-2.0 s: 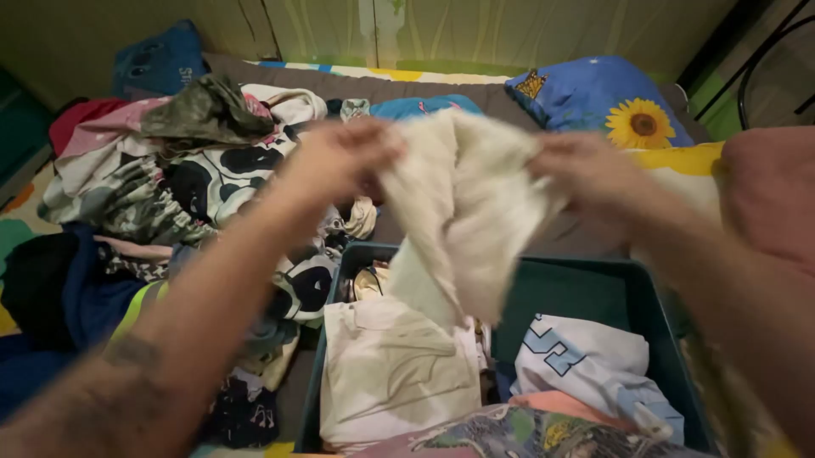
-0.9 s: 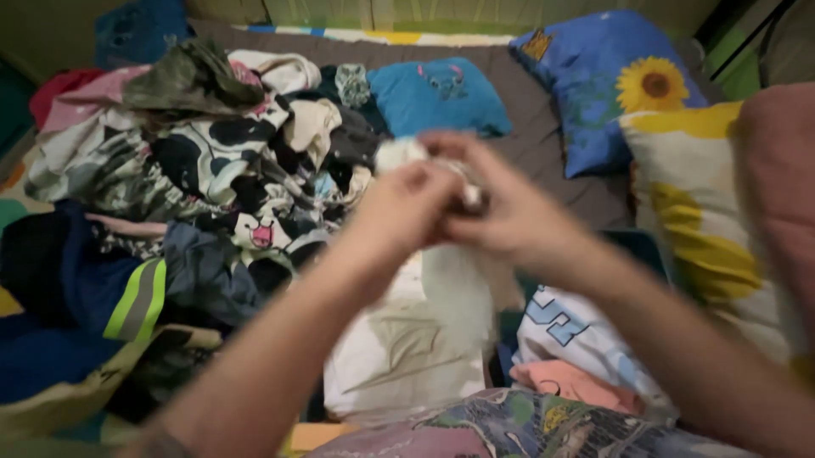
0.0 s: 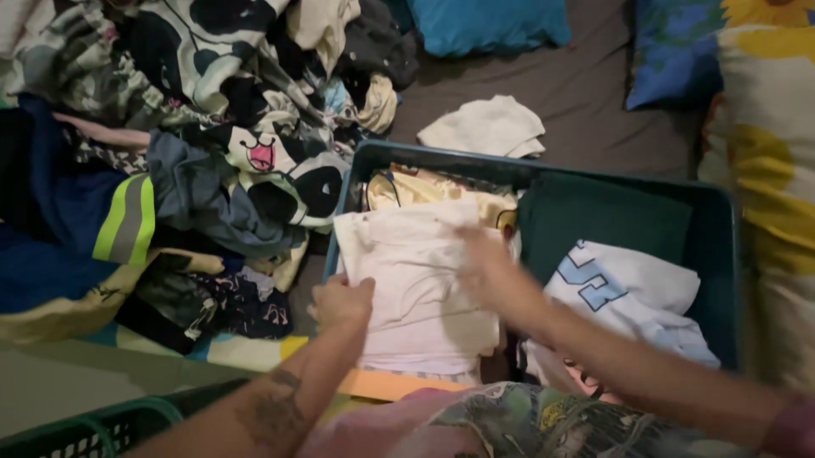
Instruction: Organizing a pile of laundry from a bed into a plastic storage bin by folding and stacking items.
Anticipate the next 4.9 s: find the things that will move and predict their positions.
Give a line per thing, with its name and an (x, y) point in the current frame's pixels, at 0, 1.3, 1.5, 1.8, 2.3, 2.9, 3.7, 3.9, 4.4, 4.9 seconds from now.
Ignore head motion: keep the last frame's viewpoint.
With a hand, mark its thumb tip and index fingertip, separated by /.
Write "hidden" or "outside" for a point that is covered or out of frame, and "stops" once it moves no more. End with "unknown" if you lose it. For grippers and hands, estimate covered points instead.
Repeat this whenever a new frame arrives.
stack of folded white clothes: (418, 286) (426, 279) (438, 288) (426, 291) (428, 288) (625, 101) (576, 144) stops
stack of pale blue and peach printed shirts: (618, 305) (618, 305) (618, 305) (618, 305) (618, 305) (618, 305) (603, 314) (592, 325) (595, 335) (613, 332)
left hand: (373, 282)/(346, 276) (424, 337)/(400, 302) (395, 310)/(365, 310) (365, 277)/(380, 293) (405, 305)/(396, 285) (565, 2)/(553, 2) (549, 347)/(530, 330) (523, 358)/(524, 348) (571, 347)/(537, 328) (587, 307)/(565, 315)
right hand: (464, 287)/(452, 235) (439, 287)/(440, 282) (456, 289)/(445, 287) (428, 294)/(431, 289) (466, 322)/(463, 304) (662, 283)/(641, 273) (611, 362)/(606, 289) (612, 367)/(600, 315) (612, 372)/(605, 318) (644, 366)/(634, 323)

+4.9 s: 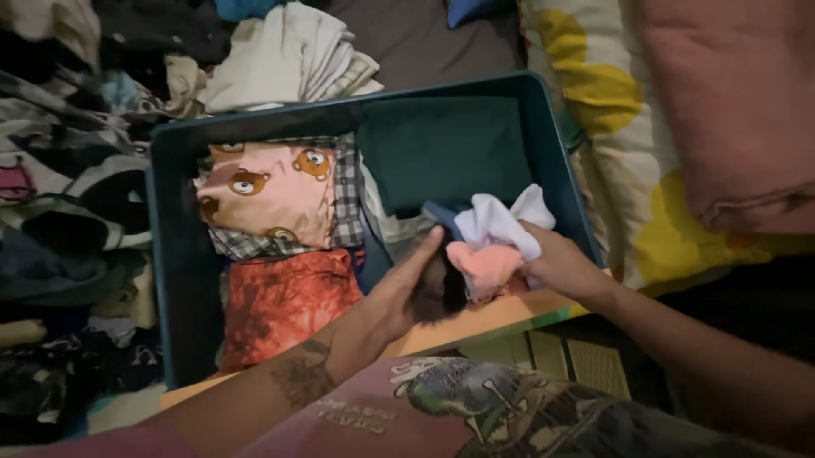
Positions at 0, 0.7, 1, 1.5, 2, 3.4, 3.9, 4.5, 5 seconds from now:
stack of pale blue and peach printed shirts: (490, 244) (528, 18) outside (446, 49) (446, 49) (446, 49) (446, 49) hidden hidden
small black garment: hidden (438, 293) (438, 293) (438, 293) (420, 302) hidden hidden outside outside
folded stack with dark green garment: (443, 153) (443, 153) (443, 153) (443, 153) (443, 153) (460, 155) (446, 137) (523, 32) outside
left hand: (442, 236)/(438, 246) outside outside (272, 263)/(248, 262) (291, 317)/(276, 313) (413, 167)/(356, 179) (475, 152)/(476, 102) unknown

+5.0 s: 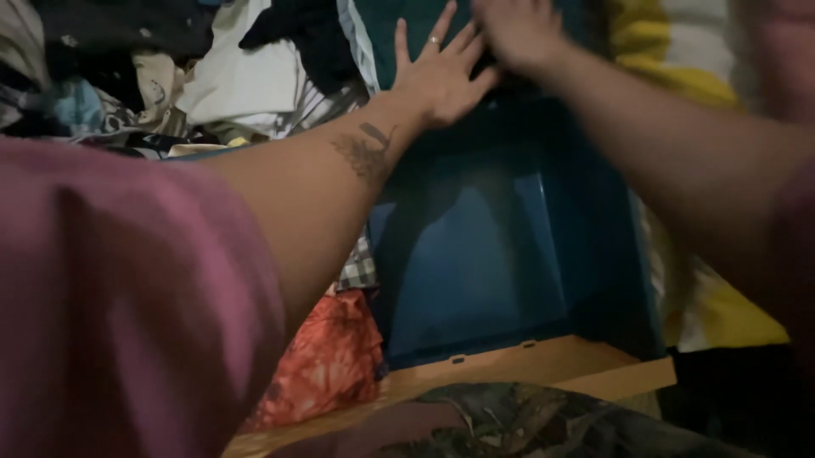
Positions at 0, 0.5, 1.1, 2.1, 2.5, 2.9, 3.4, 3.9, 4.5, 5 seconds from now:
folded stack with dark green garment: (458, 45) (484, 47) (438, 96) stops
stack of pink bear-print and plaid clothes: (357, 265) (357, 265) (295, 258) (267, 35) (137, 136) stops
red-orange tie-dye garment: (329, 356) (329, 356) (329, 356) (329, 356) (340, 366) (333, 359) (380, 318) outside (438, 3) outside
olive green tie-dye garment: hidden hidden hidden hidden hidden hidden (261, 311) (296, 168) outside outside
stack of folded blue clothes: hidden hidden hidden (308, 309) (308, 309) (305, 301) (246, 292) (273, 187) (314, 33) (379, 61)
left hand: (495, 83)/(489, 32) (320, 188)/(296, 152) (291, 256)/(251, 222) unknown
right hand: (493, 10)/(496, 2) (478, 69)/(493, 24) (348, 239)/(337, 248) outside/(326, 3) (364, 83)/(379, 66) (348, 335)/(389, 292) (405, 272)/(397, 278) outside (423, 71)/outside (447, 49)/(445, 11)

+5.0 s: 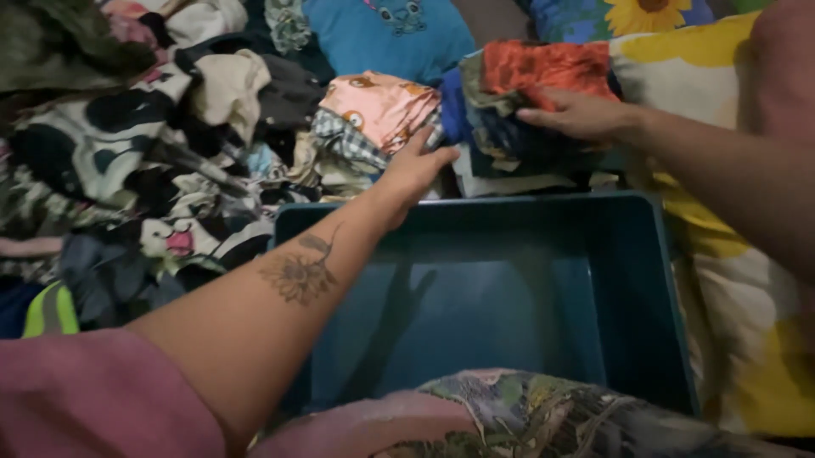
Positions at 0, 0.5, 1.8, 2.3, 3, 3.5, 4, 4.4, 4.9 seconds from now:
red-orange tie-dye garment: (548, 73) (531, 83) (438, 257) (417, 297) (404, 222) (405, 224) (411, 275) (403, 332) (338, 270)
olive green tie-dye garment: (481, 87) (485, 124) hidden (529, 111) (534, 107) (594, 55) (410, 207) (422, 246) (457, 317)
stack of folded blue clothes: (478, 121) (453, 119) stops
left hand: (454, 151)/(430, 125) (451, 132)/(445, 127) (368, 249)/(408, 260) (365, 252)/(398, 249) (363, 171)/(400, 176) (364, 169)/(399, 172) (382, 162)/(420, 153) (380, 200)/(426, 212) (357, 200)/(383, 213)
right hand: (520, 119)/(516, 96) (520, 111)/(515, 122) (537, 172)/(502, 156) (507, 204)/(513, 184) (503, 138)/(498, 102) (594, 65)/(586, 75) (500, 258)/(456, 225) (473, 204)/(454, 208) (485, 252)/(475, 229)

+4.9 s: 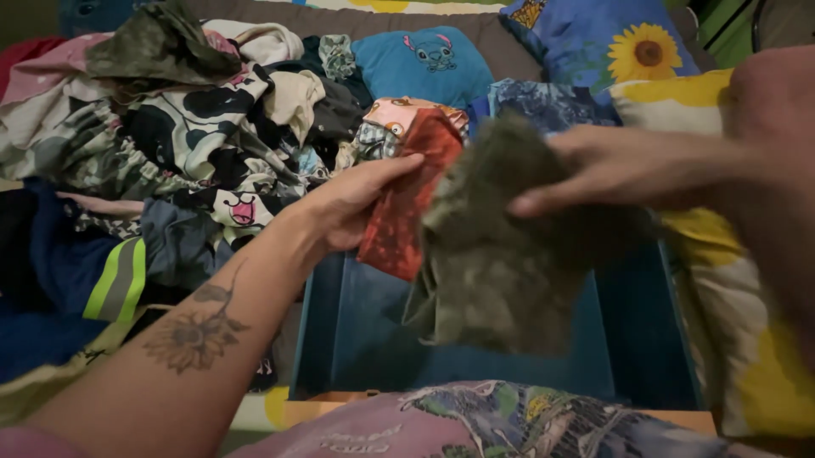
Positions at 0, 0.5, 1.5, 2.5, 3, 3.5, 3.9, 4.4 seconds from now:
red-orange tie-dye garment: (407, 197) (400, 242) (438, 314) (478, 323) (454, 267) (429, 294) (430, 325) (430, 325)
olive green tie-dye garment: (503, 242) (472, 196) (462, 241) (437, 239) (403, 298) (404, 315) (401, 344) (401, 344)
navy tie-dye garment: (548, 106) (548, 106) (548, 106) (548, 106) (539, 107) (535, 108) (533, 108) (581, 90)
left hand: (416, 160)/(435, 176) (433, 145)/(445, 135) (416, 216)/(449, 230) (414, 234)/(420, 229) (372, 306)/(362, 292) (413, 298)/(376, 277) (481, 213)/(455, 182) (566, 148)/(519, 105)
right hand: (524, 204)/(513, 194) (507, 187)/(480, 174) (475, 210)/(454, 188) (501, 212)/(467, 229) (447, 286)/(447, 272) (473, 248)/(490, 217) (540, 153)/(534, 114) (639, 32)/(628, 42)

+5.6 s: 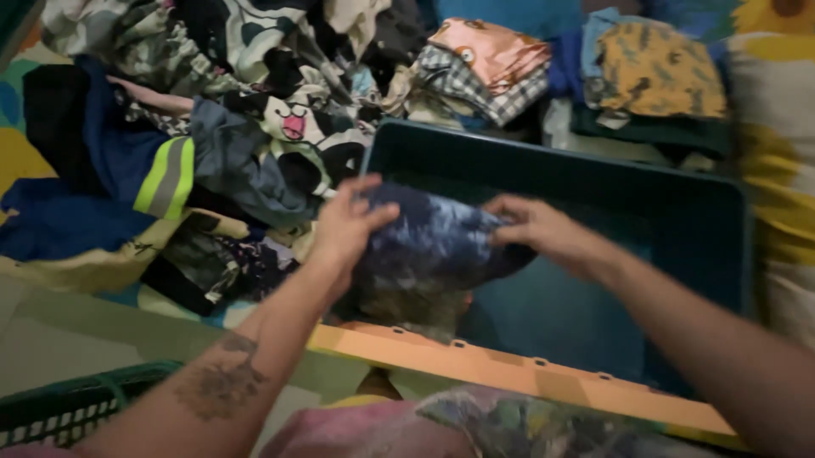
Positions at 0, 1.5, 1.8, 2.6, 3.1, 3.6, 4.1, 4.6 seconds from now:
navy tie-dye garment: (436, 238) (415, 345) stops
yellow dinosaur-print garment: (660, 70) (671, 52) (685, 79) (664, 157) (510, 304) (563, 299) (541, 319) (529, 353)
left hand: (398, 213)/(383, 178) (541, 199)/(527, 152) (637, 172)/(613, 114) (462, 131)/(466, 125) (402, 219)/(437, 224) (421, 219)/(475, 233) (462, 239)/(444, 223) (404, 262)/(428, 262)
right hand: (493, 241)/(482, 230) (699, 66)/(694, 68) (783, 46)/(748, 49) outside (620, 227)/(566, 234) (631, 200)/(574, 203) (573, 220)/(554, 232) (583, 250)/(560, 267)

